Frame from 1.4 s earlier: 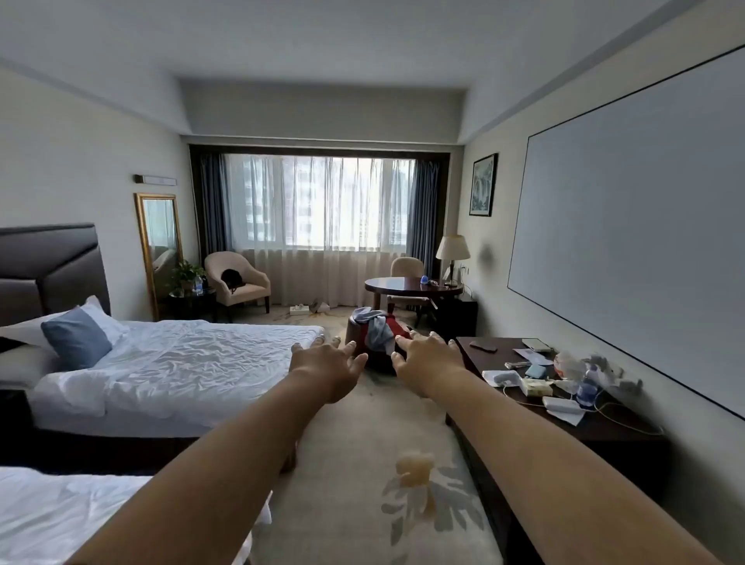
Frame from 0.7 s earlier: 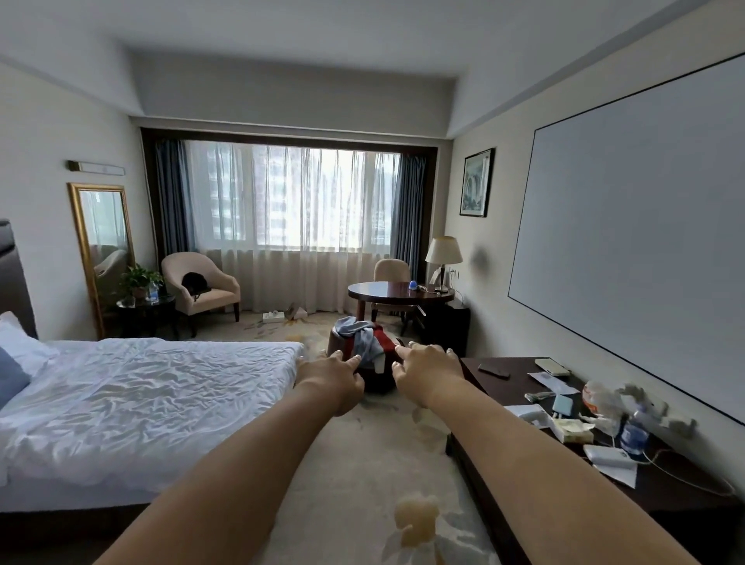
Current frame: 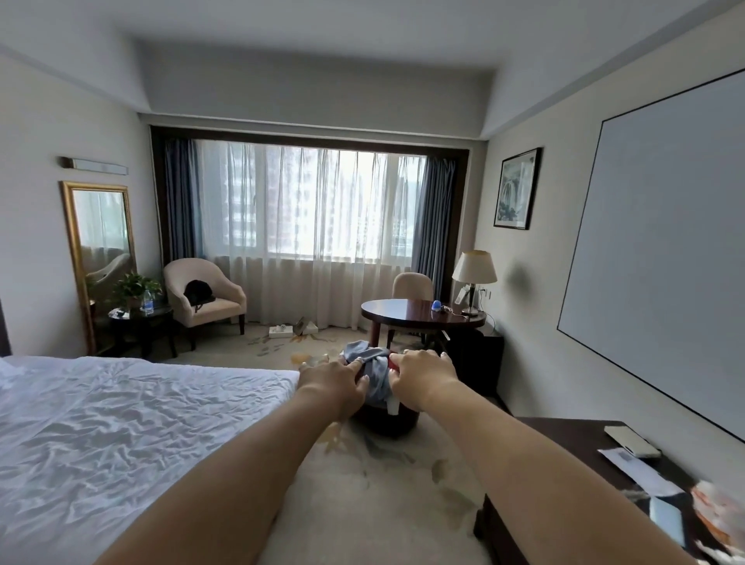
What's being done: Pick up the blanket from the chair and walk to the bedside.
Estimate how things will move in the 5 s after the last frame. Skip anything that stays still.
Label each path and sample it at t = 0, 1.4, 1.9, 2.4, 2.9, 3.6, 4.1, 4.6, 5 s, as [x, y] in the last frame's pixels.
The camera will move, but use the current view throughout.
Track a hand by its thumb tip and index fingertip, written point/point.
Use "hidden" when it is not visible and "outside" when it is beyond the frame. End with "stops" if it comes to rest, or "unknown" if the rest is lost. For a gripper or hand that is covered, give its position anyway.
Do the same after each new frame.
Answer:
red and gray-blue blanket: [375, 373] [375, 373] [375, 373] [375, 373] [375, 373] [375, 373] [374, 367] [363, 343] [331, 304]
left hand: [368, 376]/[358, 357] [365, 273]/[364, 270] [365, 266]/[367, 264] [370, 277]/[372, 276] [379, 299]/[380, 299] [372, 352]/[376, 345] [367, 341]/[373, 341] [352, 303]/[357, 300] [322, 274]/[325, 269]
right hand: [394, 370]/[396, 363] [372, 277]/[374, 278] [371, 268]/[373, 270] [377, 276]/[378, 278] [380, 299]/[380, 299] [378, 351]/[378, 349] [371, 346]/[373, 340] [363, 309]/[361, 309] [333, 273]/[329, 271]

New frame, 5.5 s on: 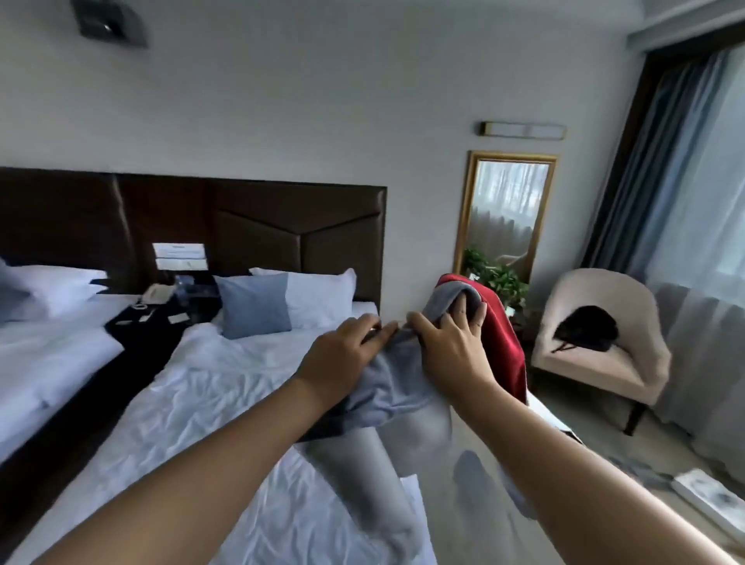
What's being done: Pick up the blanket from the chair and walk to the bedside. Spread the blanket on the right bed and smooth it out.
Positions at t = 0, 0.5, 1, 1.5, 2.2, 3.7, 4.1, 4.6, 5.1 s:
red and gray-blue blanket: [407, 390] [193, 470] [168, 543] [168, 543] [183, 533] [199, 548] [158, 555] [172, 529] [193, 524]
left hand: [375, 343]/[387, 319] [74, 456]/[101, 412] [54, 496]/[70, 469] [120, 543]/[125, 521] outside/[189, 545] outside outside outside/[109, 530] [83, 545]/[106, 512]
right hand: [426, 334]/[412, 311] [126, 392]/[136, 378] [89, 478]/[95, 457] [151, 529]/[149, 509] [202, 521]/[199, 522] outside/[111, 558] outside [138, 519]/[135, 527] outside/[136, 543]

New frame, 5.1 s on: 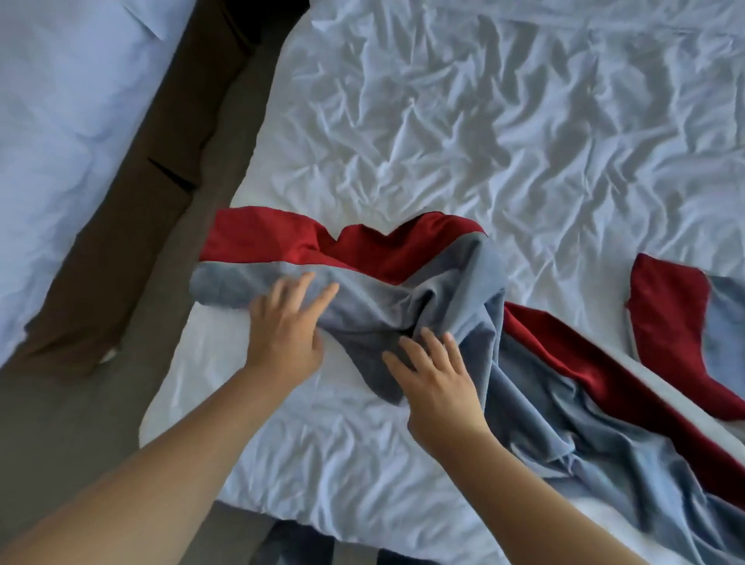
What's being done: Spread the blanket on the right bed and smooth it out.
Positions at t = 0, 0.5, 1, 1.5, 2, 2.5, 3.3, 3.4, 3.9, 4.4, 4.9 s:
red and gray-blue blanket: [506, 367] [456, 340] [421, 378] [334, 360] [329, 350] [368, 354] [373, 303] [363, 302] [315, 307] [271, 329] [241, 319]
left hand: [308, 334]/[328, 285] [335, 383]/[355, 350] [264, 377]/[280, 375] [162, 387]/[188, 372] [258, 312]/[254, 278] [304, 255]/[301, 226] [249, 299]/[252, 286] [231, 311]/[219, 291] [212, 337]/[186, 297] [176, 363]/[170, 326] [122, 334]/[131, 299]
right hand: [422, 405]/[396, 357] [390, 387]/[377, 360] [329, 477]/[293, 423] [258, 461]/[229, 431] [333, 311]/[300, 268] [358, 266]/[353, 258] [261, 345]/[245, 310] [232, 368]/[220, 336] [226, 398]/[186, 397] [157, 428]/[165, 430] [190, 306]/[162, 291]

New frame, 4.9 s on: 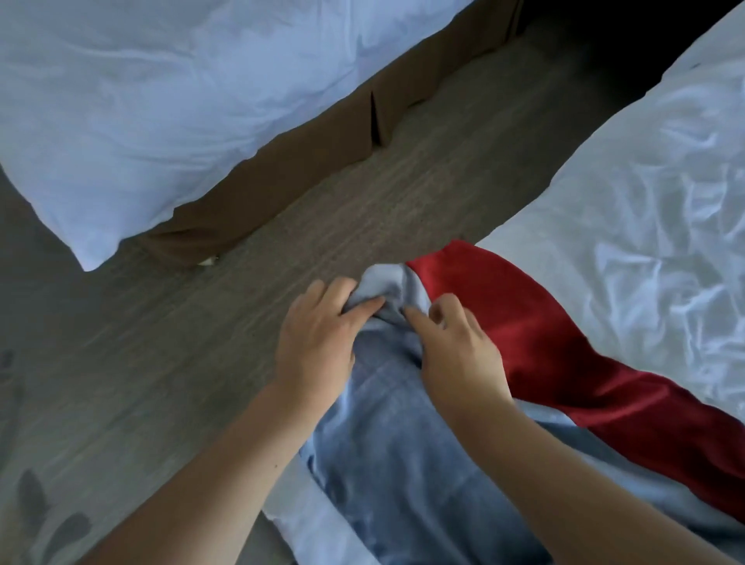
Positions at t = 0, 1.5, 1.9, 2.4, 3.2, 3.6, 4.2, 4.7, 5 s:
red and gray-blue blanket: [524, 437] outside outside outside [654, 504] [647, 481] outside outside outside
left hand: [336, 334]/[370, 298] outside outside outside [584, 335]/[588, 309] [621, 323]/[639, 285] outside outside outside
right hand: [431, 350]/[408, 308] outside outside outside [695, 415]/[685, 387] [652, 370]/[698, 336] outside outside outside

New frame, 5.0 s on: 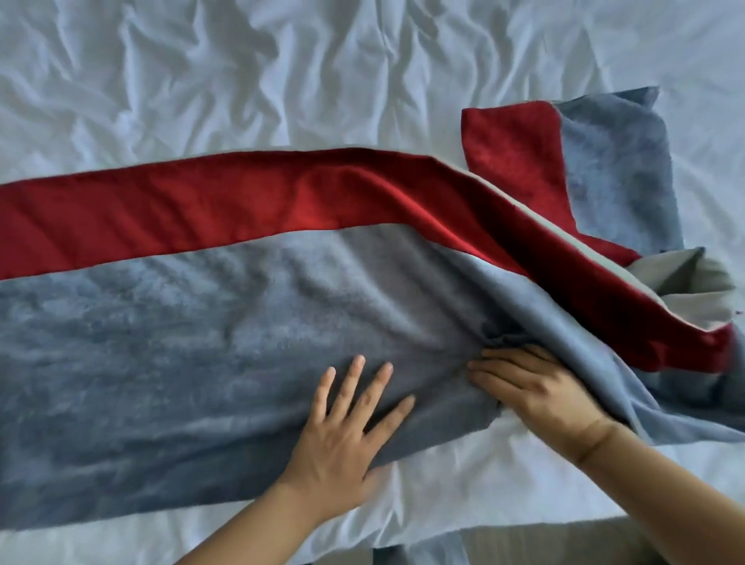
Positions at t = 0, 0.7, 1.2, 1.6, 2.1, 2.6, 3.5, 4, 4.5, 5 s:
red and gray-blue blanket: [372, 309] [358, 298] [385, 303] [481, 286] [486, 279] [482, 290] [589, 291] [568, 211] [557, 240] [583, 232]
left hand: [384, 464]/[401, 391] [395, 432]/[394, 378] [389, 433]/[389, 381] [656, 283]/[662, 226] [651, 308]/[654, 322] [620, 318]/[635, 309] [583, 233]/[600, 196] [597, 103]/[603, 44] [680, 353]/[657, 286] [658, 282]/[701, 273]
right hand: [491, 381]/[477, 370] [402, 452]/[405, 371] [458, 411]/[449, 347] [710, 286]/[667, 249] [581, 260]/[539, 220] [631, 234]/[614, 210] outside outside [700, 298]/[693, 245] outside

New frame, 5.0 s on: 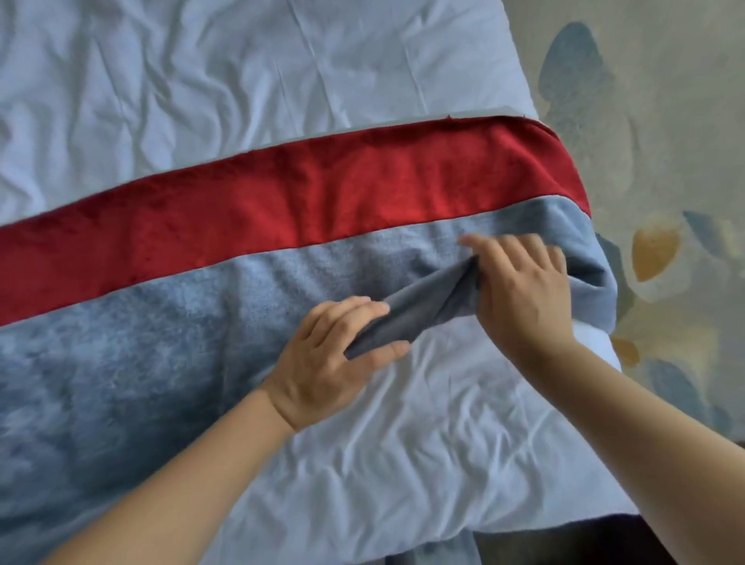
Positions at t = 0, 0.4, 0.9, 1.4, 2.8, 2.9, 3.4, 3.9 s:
red and gray-blue blanket: [285, 297] [287, 291] [278, 300] [295, 334] [419, 283] [422, 285] [463, 297] [483, 303]
left hand: [374, 334]/[401, 325] [387, 375]/[380, 334] [384, 384]/[382, 369] [425, 438]/[407, 430] [534, 309]/[561, 298] [552, 321]/[572, 313] [638, 384]/[596, 403] [645, 427]/[621, 414]
right hand: [491, 269]/[470, 241] [449, 353]/[428, 313] [459, 321]/[459, 328] [474, 381]/[475, 368] [654, 308]/[633, 303] [673, 306]/[649, 303] [589, 391]/[621, 359] [674, 360]/[665, 368]

